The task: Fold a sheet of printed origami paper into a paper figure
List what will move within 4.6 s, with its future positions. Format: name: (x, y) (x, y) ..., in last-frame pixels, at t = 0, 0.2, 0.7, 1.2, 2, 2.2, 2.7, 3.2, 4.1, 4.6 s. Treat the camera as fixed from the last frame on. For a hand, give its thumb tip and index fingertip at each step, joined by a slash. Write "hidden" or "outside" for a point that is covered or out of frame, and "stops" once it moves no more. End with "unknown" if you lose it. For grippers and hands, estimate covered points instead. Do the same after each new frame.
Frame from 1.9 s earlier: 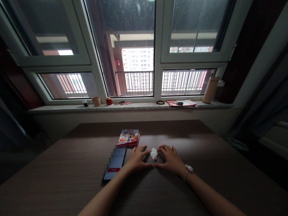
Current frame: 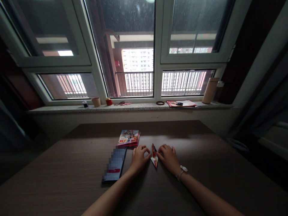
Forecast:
left hand: (150, 154)/(150, 154) (149, 154)/(149, 151) (153, 160)/(154, 155) (151, 158)/(154, 153) (152, 157)/(154, 154) (152, 157)/(154, 155) stops
right hand: (158, 152)/(159, 153) (158, 152)/(157, 151) (158, 154)/(155, 155) (157, 155)/(154, 155) (156, 156)/(154, 156) stops

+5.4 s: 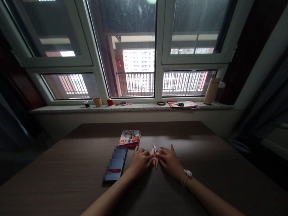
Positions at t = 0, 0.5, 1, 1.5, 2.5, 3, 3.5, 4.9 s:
folded printed origami paper: (155, 157) (155, 157) (155, 157) (155, 157) (155, 157) (155, 156) (155, 156) (164, 147)
left hand: (153, 160)/(157, 156) (154, 161)/(156, 157) (153, 160)/(156, 157) (153, 160)/(156, 158) (153, 161)/(157, 157) (153, 160)/(156, 158) (153, 160)/(154, 156) (150, 156)/(151, 153)
right hand: (159, 159)/(154, 156) (158, 159)/(154, 158) (158, 158)/(154, 157) (158, 159)/(154, 157) (158, 159)/(155, 158) (158, 157)/(156, 155) (158, 158)/(157, 154) (168, 147)/(166, 143)

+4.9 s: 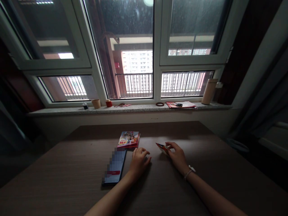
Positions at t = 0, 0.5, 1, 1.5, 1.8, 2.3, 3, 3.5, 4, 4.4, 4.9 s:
folded printed origami paper: (163, 148) (159, 151) (156, 152) (157, 156) (156, 158) stops
left hand: (149, 158)/(150, 154) (149, 157)/(150, 154) (151, 159)/(155, 155) (152, 160)/(156, 158) (152, 160)/(154, 159) (153, 161)/(155, 158) (152, 157)/(152, 157) (151, 160)/(154, 157) stops
right hand: (167, 148)/(166, 143) (163, 154)/(161, 154) (161, 157)/(157, 155) (162, 156)/(156, 156) (159, 158)/(155, 156) (159, 158)/(155, 156) (159, 158)/(154, 156) (159, 159)/(155, 157) (159, 158)/(155, 156) (160, 158)/(156, 158) (160, 160)/(159, 159)

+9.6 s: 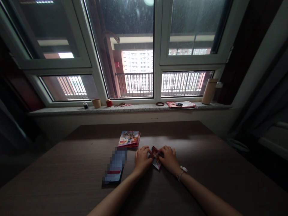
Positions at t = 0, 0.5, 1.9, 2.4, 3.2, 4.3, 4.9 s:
left hand: (152, 155)/(152, 155) (153, 156)/(153, 154) (151, 157)/(152, 153) (150, 157)/(152, 154) (151, 158)/(152, 154) (153, 165)/(151, 153) (153, 165)/(152, 153)
right hand: (159, 155)/(158, 154) (157, 155)/(158, 154) (158, 157)/(158, 154) (161, 160)/(157, 156) (157, 161)/(157, 156) (159, 156)/(158, 156) (159, 154)/(159, 156)

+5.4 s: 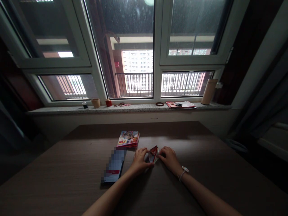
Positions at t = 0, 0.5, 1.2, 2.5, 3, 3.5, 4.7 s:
right hand: (159, 155)/(159, 156) (160, 155)/(160, 156) (161, 155)/(160, 156) (160, 151)/(160, 153) stops

